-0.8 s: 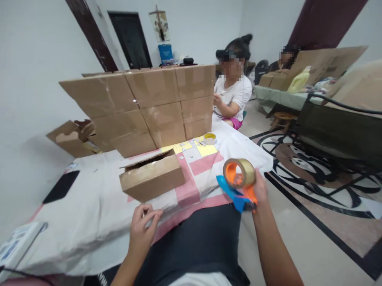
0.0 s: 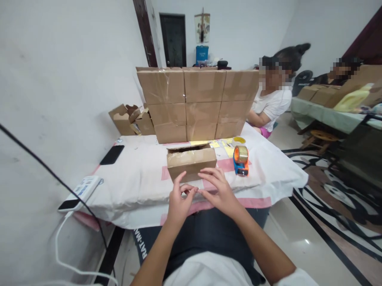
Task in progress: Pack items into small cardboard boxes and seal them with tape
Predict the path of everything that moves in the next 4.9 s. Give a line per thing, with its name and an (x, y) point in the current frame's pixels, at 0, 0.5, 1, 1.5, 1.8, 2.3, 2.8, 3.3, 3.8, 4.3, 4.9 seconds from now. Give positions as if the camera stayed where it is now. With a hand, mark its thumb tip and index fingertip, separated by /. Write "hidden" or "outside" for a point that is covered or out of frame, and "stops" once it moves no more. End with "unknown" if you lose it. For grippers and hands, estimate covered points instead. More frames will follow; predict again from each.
left hand: (195, 187)/(186, 173) (192, 188)/(182, 174) (191, 164)/(185, 142) (189, 168)/(192, 155) (189, 169)/(194, 159) (194, 163)/(196, 153) (193, 162)/(195, 154) (193, 162)/(195, 155) (193, 163)/(196, 156) (192, 164)/(194, 156) (193, 163)/(194, 152)
right hand: (198, 191)/(196, 177) (199, 174)/(198, 166) (198, 150)/(201, 143) (193, 146)/(192, 141) (194, 146)/(191, 140) (234, 138)/(232, 139) (226, 143)/(226, 143) (225, 141)/(225, 141) (230, 139)/(230, 138) (230, 142)/(230, 143) (231, 132)/(229, 131)

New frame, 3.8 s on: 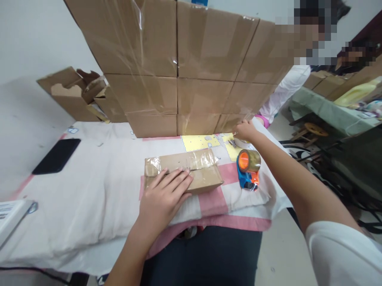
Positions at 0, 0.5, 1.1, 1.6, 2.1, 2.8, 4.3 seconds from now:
small cardboard box: (184, 172) (183, 172) (184, 174) (180, 177) (181, 185) (180, 186) (168, 195)
left hand: (188, 189)/(194, 177) (187, 189)/(191, 176) (188, 188)/(191, 170) (175, 190)/(168, 162) (181, 202)/(174, 170) (177, 205)/(175, 174) (196, 215)/(194, 228)
right hand: (235, 137)/(233, 135) (233, 140)/(232, 140) (241, 131)/(238, 129) (230, 163)/(231, 158) (216, 188)/(215, 180) (208, 191)/(210, 168) (196, 216)/(192, 190)

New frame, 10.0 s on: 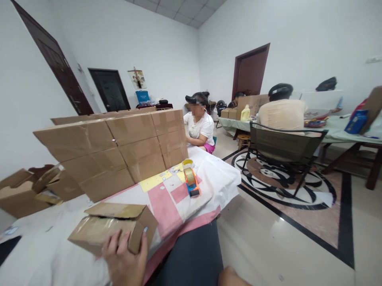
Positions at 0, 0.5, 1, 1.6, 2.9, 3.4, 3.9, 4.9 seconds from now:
small cardboard box: (115, 228) (116, 227) (144, 205) (209, 157) (196, 153) stops
small cardboard box: (21, 195) (21, 195) (21, 195) (21, 195) (21, 195) (23, 185) (14, 183) (106, 210)
left hand: (145, 233)/(131, 232) (144, 233)/(130, 231) (166, 222)/(160, 212) (213, 166)/(211, 158) (23, 221)/(12, 222) (40, 192)/(33, 183) (29, 198)/(32, 195) (91, 248)/(68, 257)
right hand: (204, 277)/(201, 260) (146, 234)/(145, 207) (169, 215)/(169, 205) (216, 164)/(217, 161) (160, 169)/(161, 170) (46, 208)/(47, 196) (31, 201)/(31, 198) (149, 147)/(145, 151)

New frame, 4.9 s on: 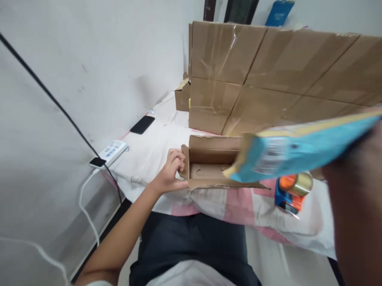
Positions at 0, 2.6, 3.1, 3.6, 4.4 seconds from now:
blue and orange tape dispenser: (292, 192) (292, 192) (292, 192) (292, 192) (282, 191)
small cardboard box: (218, 163) (221, 174) (221, 174) (221, 171) (218, 172)
left hand: (190, 176)/(180, 173) (214, 185)/(214, 167) (211, 181)/(215, 167) (209, 178)/(214, 165) (210, 173)/(212, 161)

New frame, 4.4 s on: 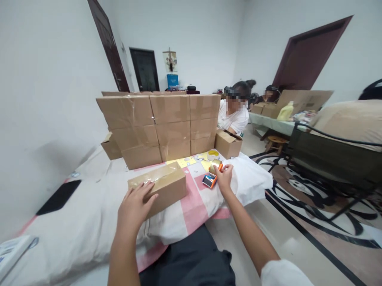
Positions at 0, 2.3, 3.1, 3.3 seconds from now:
blue and orange tape dispenser: (213, 176) (228, 183) (210, 173) (210, 173)
left hand: (155, 194)/(154, 183) (177, 218)/(175, 219) (171, 197)/(163, 186) (160, 193)/(145, 183)
right hand: (215, 166)/(223, 166) (234, 163)/(228, 170) (173, 188)/(173, 187) (170, 175)/(170, 179)

